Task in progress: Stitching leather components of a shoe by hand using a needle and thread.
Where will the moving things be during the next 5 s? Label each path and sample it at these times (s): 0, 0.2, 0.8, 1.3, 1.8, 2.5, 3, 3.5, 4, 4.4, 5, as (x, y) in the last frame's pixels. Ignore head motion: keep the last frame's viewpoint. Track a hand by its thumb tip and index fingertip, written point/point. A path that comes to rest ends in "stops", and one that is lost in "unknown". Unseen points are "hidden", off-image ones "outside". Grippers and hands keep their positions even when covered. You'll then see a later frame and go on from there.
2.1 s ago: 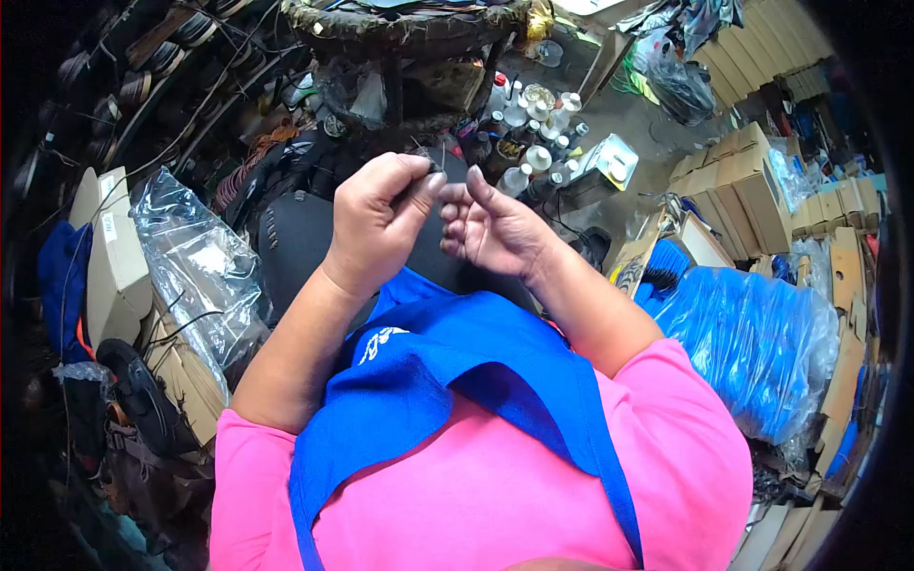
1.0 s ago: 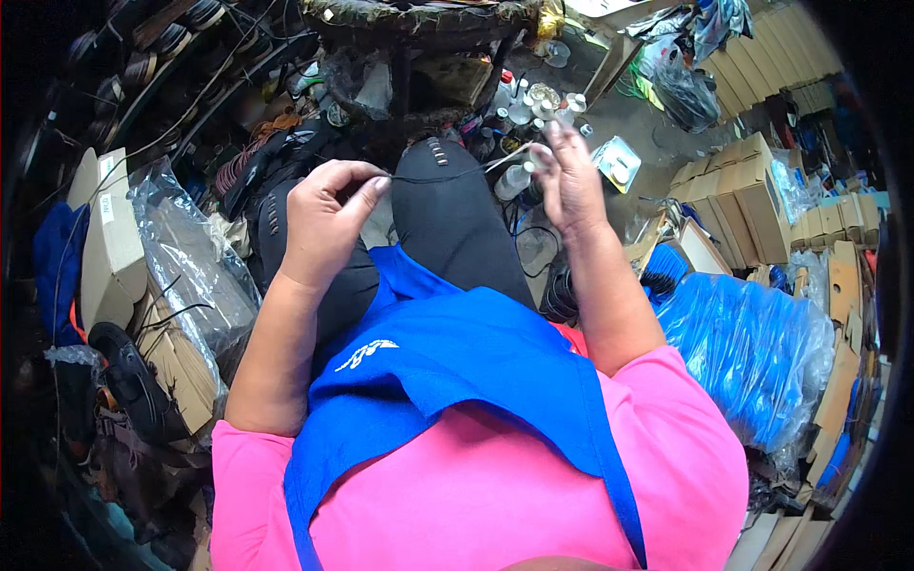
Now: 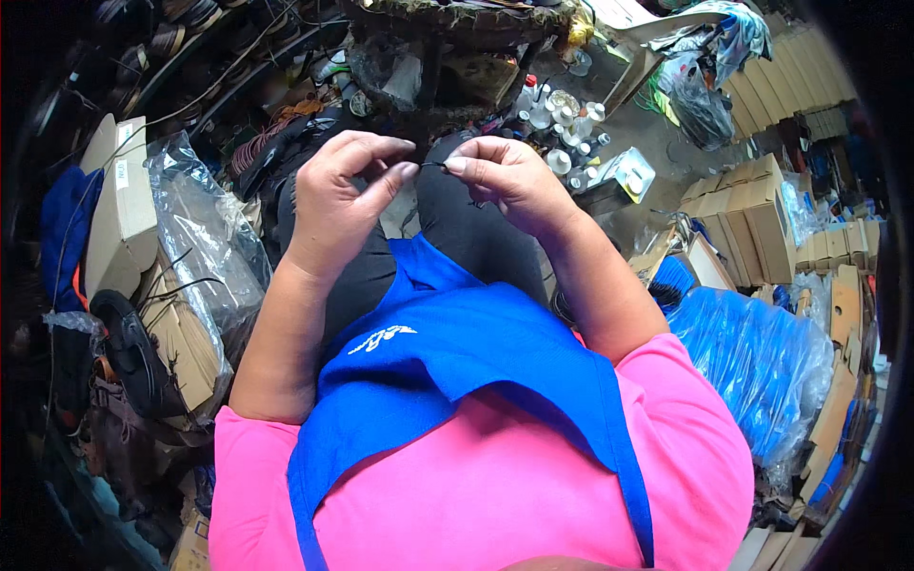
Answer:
left hand: (404, 166)/(405, 150) (418, 173)/(420, 153) (416, 177)/(421, 166) (439, 181)/(433, 160) (421, 171)/(419, 160) (419, 168)/(418, 158) (431, 181)/(426, 173) (417, 164)/(407, 162) (427, 177)/(419, 175) (431, 167)/(436, 156) (430, 164)/(435, 157)
right hand: (453, 165)/(447, 170) (450, 166)/(445, 171) (449, 174)/(441, 171) (461, 150)/(448, 152) (459, 155)/(447, 157) (450, 164)/(440, 158) (458, 160)/(443, 157) (456, 170)/(450, 167) (447, 184)/(440, 168) (450, 177)/(449, 170) (451, 177)/(445, 167)

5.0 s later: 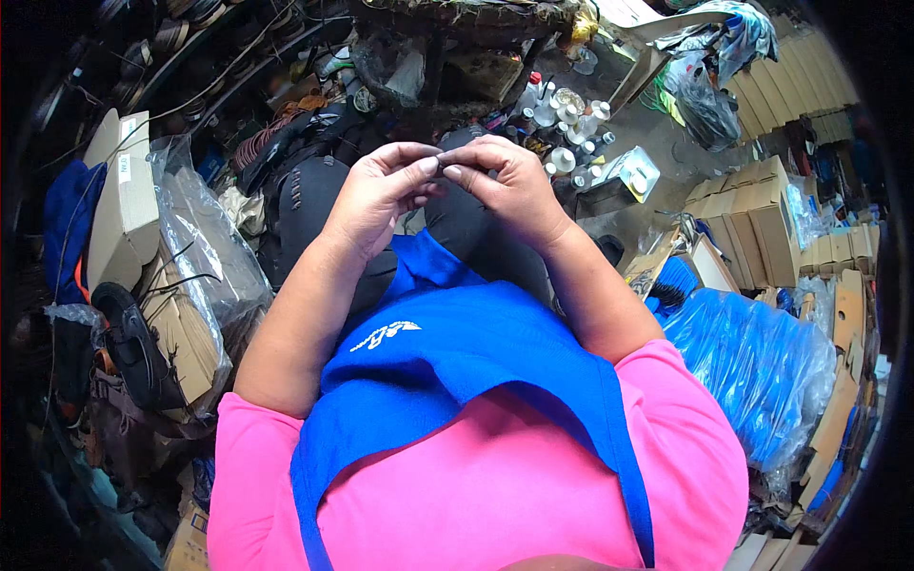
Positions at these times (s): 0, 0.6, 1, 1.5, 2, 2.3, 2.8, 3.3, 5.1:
left hand: (430, 159)/(436, 152) (431, 177)/(430, 163) (424, 186)/(420, 173) (423, 180)/(418, 138) (411, 163)/(409, 154) (422, 170)/(416, 165) (430, 172)/(421, 165) (431, 164)/(433, 155) (424, 166)/(429, 161)
right hand: (452, 173)/(446, 162) (441, 166)/(425, 150) (442, 178)/(440, 176) (455, 154)/(450, 160) (454, 160)/(446, 165) (460, 148)/(448, 151) (446, 178)/(439, 161) (447, 161)/(440, 161) (449, 168)/(440, 163)

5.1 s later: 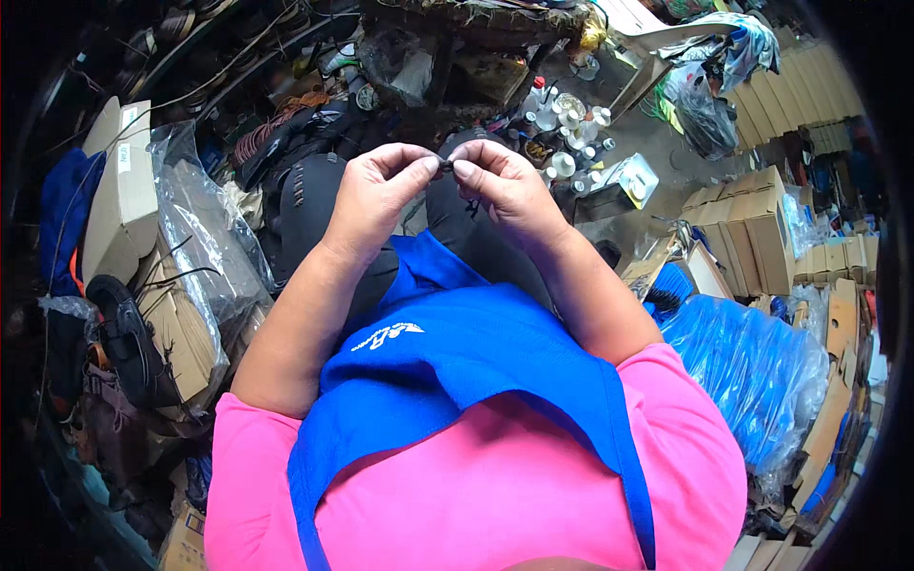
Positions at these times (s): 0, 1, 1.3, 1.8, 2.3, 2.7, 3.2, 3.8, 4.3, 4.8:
sewing needle with black thread: (446, 166) (447, 166) (445, 171) (440, 174) (437, 178) (444, 188) (473, 177) (480, 157) (464, 163) (388, 173)
left hand: (434, 166)/(438, 161) (430, 177)/(432, 163) (432, 179)/(432, 168) (424, 182)/(425, 172) (423, 189)/(420, 175) (429, 201)/(436, 179) (354, 209)/(349, 198) (383, 231)/(369, 224) (421, 203)/(412, 162) (390, 191)/(385, 182)
right hand: (458, 168)/(449, 164) (460, 161)/(449, 163) (456, 168)/(447, 171) (453, 177)/(449, 174) (453, 185)/(453, 183) (454, 193)/(452, 196) (505, 181)/(509, 179) (520, 131)/(508, 133) (470, 165)/(473, 166) (398, 164)/(391, 162)

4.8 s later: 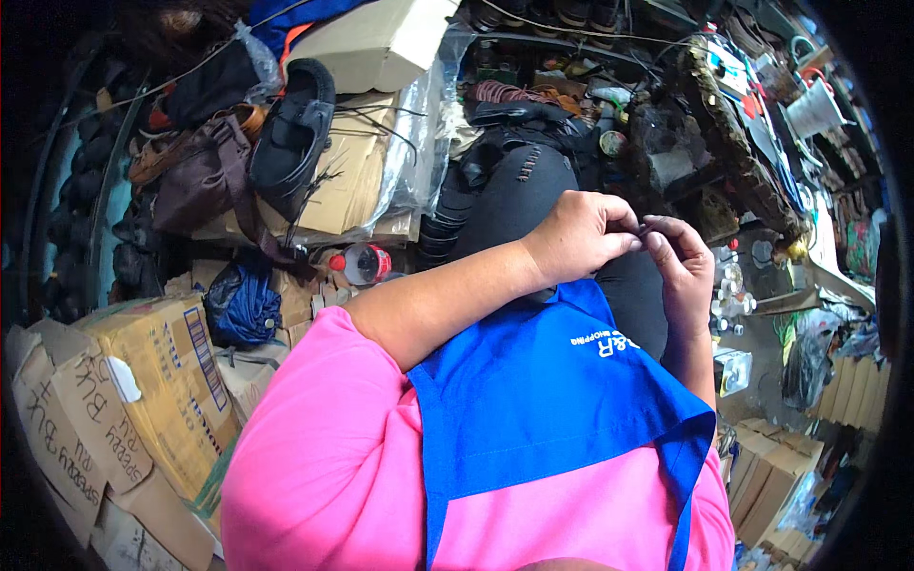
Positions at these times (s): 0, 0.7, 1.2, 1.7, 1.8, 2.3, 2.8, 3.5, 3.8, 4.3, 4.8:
sewing needle with black thread: (641, 231) (588, 188) hidden hidden hidden hidden hidden hidden hidden hidden (673, 354)
black leather shoe upper: (293, 138) (293, 138) (303, 111) (262, 122) (245, 108) (413, 32) (680, 169) (560, 196) (552, 213) (603, 226) (584, 248)
left hand: (634, 245)/(634, 235) (540, 155)/(537, 157) (325, 175)/(310, 128) (259, 172)/(256, 139) (247, 145)/(244, 113) outside (690, 308)/(707, 285) (610, 201)/(621, 215) (582, 229)/(590, 227) (614, 266)/(624, 256) (601, 287)/(611, 280)
right hand: (653, 233)/(647, 226) (773, 245)/(767, 239) (851, 321)/(841, 330) (819, 284)/(819, 266) (816, 278)/(816, 258) (792, 263)/(795, 238) (709, 287)/(717, 282) (604, 242)/(623, 248) (607, 267)/(627, 265) (651, 276)/(655, 284) (652, 349)/(678, 343)

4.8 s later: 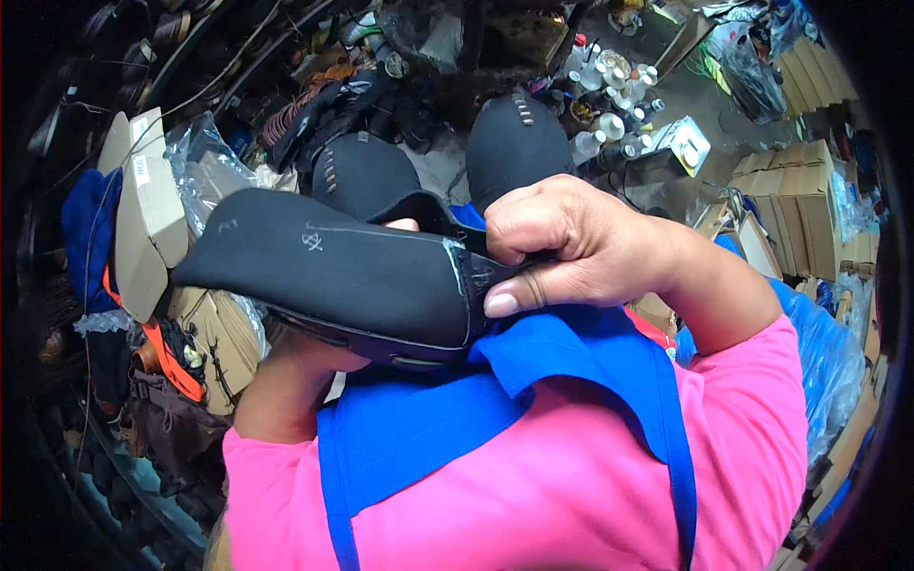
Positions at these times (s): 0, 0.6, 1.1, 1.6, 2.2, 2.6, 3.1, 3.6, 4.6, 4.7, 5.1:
sewing needle with black thread: (534, 288) (565, 208) hidden hidden (502, 202) (508, 193) (530, 196) (530, 196) (495, 149) (500, 131) (512, 194)
black leather shoe upper: (350, 278) (388, 180) (326, 280) (452, 108) (450, 120) (453, 116) (474, 137) (446, 166) (441, 172) (438, 170) (462, 170)
left hand: (408, 283)/(428, 249) (445, 287)/(465, 176) (418, 328)/(447, 264) (386, 66)/(467, 71) (452, 84)/(471, 88) (457, 84)/(471, 88) (463, 98)/(488, 105) (416, 125)/(447, 131) (406, 133)/(451, 140) (395, 123)/(458, 128) (437, 130)/(472, 138)
right hand: (495, 313)/(536, 264) (492, 178)/(489, 170) (514, 312)/(544, 262) (490, 103)/(473, 113) (464, 92)/(467, 112) (473, 102)/(475, 110) (498, 118)/(508, 127) (508, 132)/(486, 117) (490, 160)/(486, 154) (512, 132)/(507, 130) (525, 202)/(516, 197)

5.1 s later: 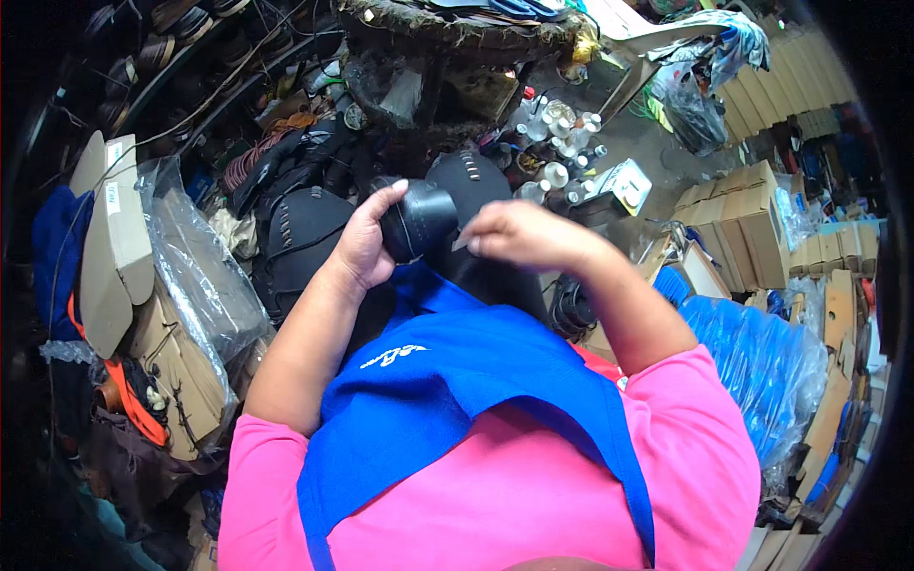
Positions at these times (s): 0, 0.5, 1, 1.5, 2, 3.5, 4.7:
sewing needle with black thread: (463, 241) (477, 257) (477, 257) (477, 257) (477, 257) hidden hidden
black leather shoe upper: (418, 220) (427, 230) (414, 222) (416, 222) (403, 214) (391, 227) (394, 229)
blue-handled scissors: (520, 9) (520, 9) (520, 27) (519, 38) (501, 200) (464, 234) (469, 228)
left hand: (396, 182)/(427, 189) (406, 189)/(436, 200) (367, 257)/(356, 219) (372, 231)/(372, 208) (414, 248)/(429, 232) (426, 267)/(414, 265) (430, 270)/(421, 266)
right hand: (475, 248)/(466, 244) (498, 21)/(503, 10) outside outside (493, 205)/(500, 196) (428, 242)/(449, 240) (428, 240)/(441, 235)

